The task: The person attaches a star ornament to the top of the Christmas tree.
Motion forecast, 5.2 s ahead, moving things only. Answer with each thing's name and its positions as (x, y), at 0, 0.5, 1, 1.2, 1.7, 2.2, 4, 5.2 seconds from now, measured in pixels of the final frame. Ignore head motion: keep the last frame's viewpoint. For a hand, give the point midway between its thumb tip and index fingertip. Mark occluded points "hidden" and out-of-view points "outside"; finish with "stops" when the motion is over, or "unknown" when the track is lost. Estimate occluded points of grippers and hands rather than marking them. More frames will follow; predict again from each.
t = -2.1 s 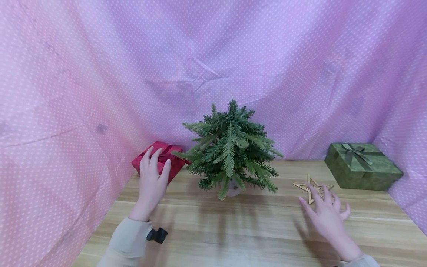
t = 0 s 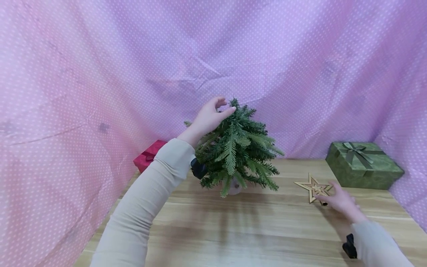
gold star tree topper: (315, 188) (315, 188) (315, 189) (315, 188) (316, 190) (317, 193) (316, 174) (306, 140)
left hand: (229, 102) (232, 110) (233, 113) stops
right hand: (324, 188) (326, 188) (326, 189) (326, 190) (324, 191) (325, 193) (323, 176) (314, 141)

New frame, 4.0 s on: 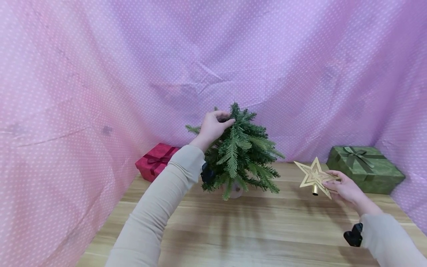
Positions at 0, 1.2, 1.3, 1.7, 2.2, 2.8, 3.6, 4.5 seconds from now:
gold star tree topper: (316, 177) (305, 142) (304, 140) (296, 129) (294, 121) (299, 123) (290, 106) (265, 87)
right hand: (324, 179) (314, 144) (313, 141) (305, 130) (304, 121) (308, 124) (301, 107) (276, 89)

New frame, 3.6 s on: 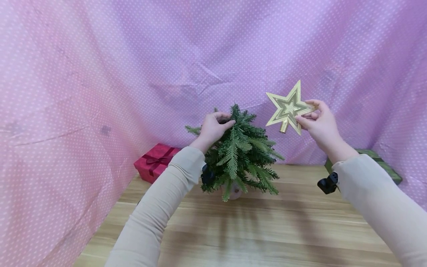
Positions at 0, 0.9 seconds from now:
gold star tree topper: (290, 108) (265, 89)
right hand: (300, 109) (276, 91)

